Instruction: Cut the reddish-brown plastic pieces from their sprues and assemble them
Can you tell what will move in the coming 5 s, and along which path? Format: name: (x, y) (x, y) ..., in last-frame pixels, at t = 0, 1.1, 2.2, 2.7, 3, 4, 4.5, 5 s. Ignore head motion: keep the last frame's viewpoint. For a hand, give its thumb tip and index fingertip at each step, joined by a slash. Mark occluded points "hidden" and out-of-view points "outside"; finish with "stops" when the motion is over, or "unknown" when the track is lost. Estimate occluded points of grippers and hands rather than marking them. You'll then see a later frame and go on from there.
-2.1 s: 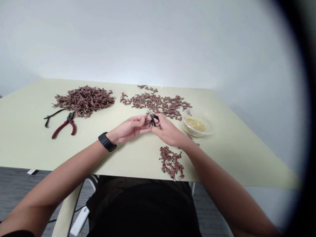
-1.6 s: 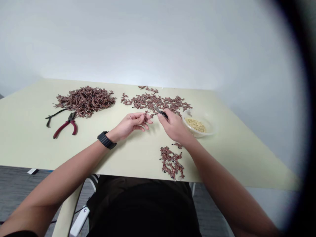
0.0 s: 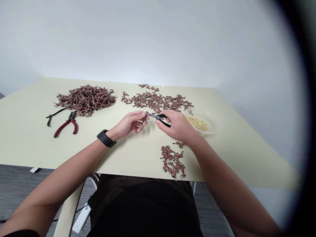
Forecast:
reddish-brown plastic piece: (145, 117) (144, 111) (142, 111) (143, 119) (143, 119) (146, 114) (145, 117) (145, 111)
left hand: (147, 113)/(148, 120) (146, 113)/(146, 119) (144, 111)/(145, 117) (145, 113)/(145, 123) (145, 113)/(146, 123) (147, 114)/(149, 120) (146, 114)/(148, 121) (146, 114)/(148, 109)

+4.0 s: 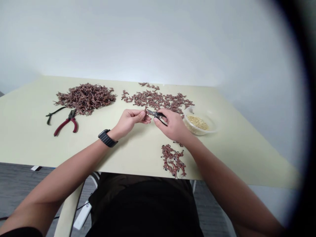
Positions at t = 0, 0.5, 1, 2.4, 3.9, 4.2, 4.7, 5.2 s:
left hand: (147, 113)/(150, 118) (146, 112)/(149, 120) (146, 113)/(148, 107) (147, 116)/(150, 120) (147, 114)/(148, 108) (146, 111)/(147, 108) (145, 114)/(148, 121) (145, 116)/(148, 121)
right hand: (155, 119)/(157, 118) (156, 119)/(158, 119) (153, 115)/(157, 123) (157, 121)/(159, 120) (151, 115)/(154, 124) (153, 115)/(156, 122) (157, 121)/(158, 118) (157, 122)/(159, 120)

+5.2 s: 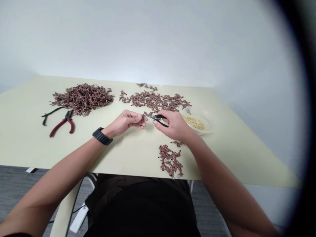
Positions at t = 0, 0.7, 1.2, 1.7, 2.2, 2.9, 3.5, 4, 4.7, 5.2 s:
reddish-brown plastic piece: (143, 118) (143, 113) (143, 114) (145, 116) (144, 112) (145, 116) (143, 112) (142, 113) (142, 113) (142, 110)
left hand: (143, 117)/(146, 122) (144, 119)/(147, 114) (145, 117)/(147, 119) (146, 119)/(148, 122) (143, 117)/(147, 113) (146, 118)/(148, 122) (149, 119)/(147, 119) (146, 115)/(144, 121) (144, 116)/(145, 119) (142, 115)/(145, 115)
right hand: (154, 123)/(157, 121) (153, 118)/(158, 128) (155, 121)/(158, 120) (155, 122)/(158, 121) (154, 117)/(157, 128) (154, 121)/(156, 121) (153, 118)/(160, 126) (154, 121)/(156, 119) (152, 122)/(156, 122) (154, 115)/(156, 127)

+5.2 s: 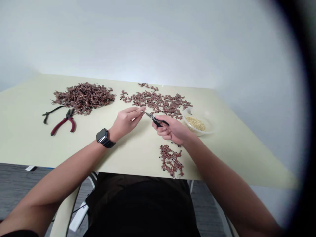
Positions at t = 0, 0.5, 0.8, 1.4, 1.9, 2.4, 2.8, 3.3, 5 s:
black-handled pliers: (156, 120) (155, 118) (155, 119) (155, 120) (157, 117) (155, 118) (153, 125) (152, 125) (159, 127)
reddish-brown plastic piece: (143, 110) (143, 112) (143, 112) (144, 109) (143, 112) (143, 112) (112, 95) hidden hidden
left hand: (144, 115)/(146, 115) (144, 117)/(141, 124) (146, 117)/(142, 125) (144, 115)/(146, 114) (145, 114)/(145, 121) (147, 115)/(146, 121) (112, 99)/(112, 100) (85, 94)/(86, 92) (153, 114)/(149, 114)
right hand: (155, 115)/(157, 127) (154, 122)/(155, 118) (154, 122)/(156, 120) (153, 115)/(156, 126) (155, 120)/(156, 116) (153, 120)/(156, 121) (153, 130)/(155, 125) (153, 130)/(154, 125) (188, 119)/(187, 122)

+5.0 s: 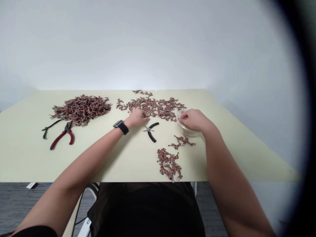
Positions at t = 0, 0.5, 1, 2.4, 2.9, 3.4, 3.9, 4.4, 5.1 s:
reddish-brown plastic piece: (147, 116) (149, 117) (146, 122) (146, 120) (147, 122) stops
left hand: (150, 119)/(146, 119) (151, 119)/(152, 118) (153, 124)/(149, 126) (151, 122)/(148, 122) (151, 123)/(146, 130) (150, 126)/(145, 131) (149, 128)/(146, 131) (151, 126)/(147, 133) (153, 129)/(151, 130)
right hand: (184, 121)/(183, 124) (158, 118)/(161, 121) (150, 125)/(151, 129) (154, 119)/(154, 120) (153, 122)/(152, 123) (151, 123)/(151, 125) (150, 124)/(150, 126) (149, 122)/(155, 121) (143, 134)/(136, 132)

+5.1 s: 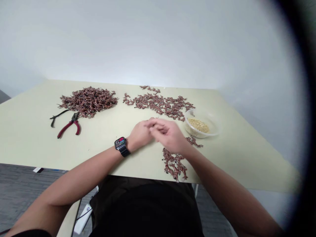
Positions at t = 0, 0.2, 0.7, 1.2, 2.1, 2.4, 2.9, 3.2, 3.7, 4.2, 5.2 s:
left hand: (160, 126)/(157, 127) (157, 124)/(154, 128) (159, 124)/(154, 130) (159, 126)/(158, 131) (158, 124)/(153, 130) (160, 123)/(158, 122) (155, 123)/(155, 123) (156, 121)/(154, 121) (156, 120)/(155, 121) (156, 120)/(154, 122) (162, 123)/(162, 128)
right hand: (151, 130)/(143, 128) (163, 120)/(162, 121) (162, 120)/(159, 120) (161, 123)/(157, 125) (158, 120)/(156, 116) (158, 118)/(157, 117) (162, 114)/(161, 118) (193, 120)/(194, 122) (191, 120)/(189, 121) (192, 119)/(194, 123) (163, 117)/(163, 120)

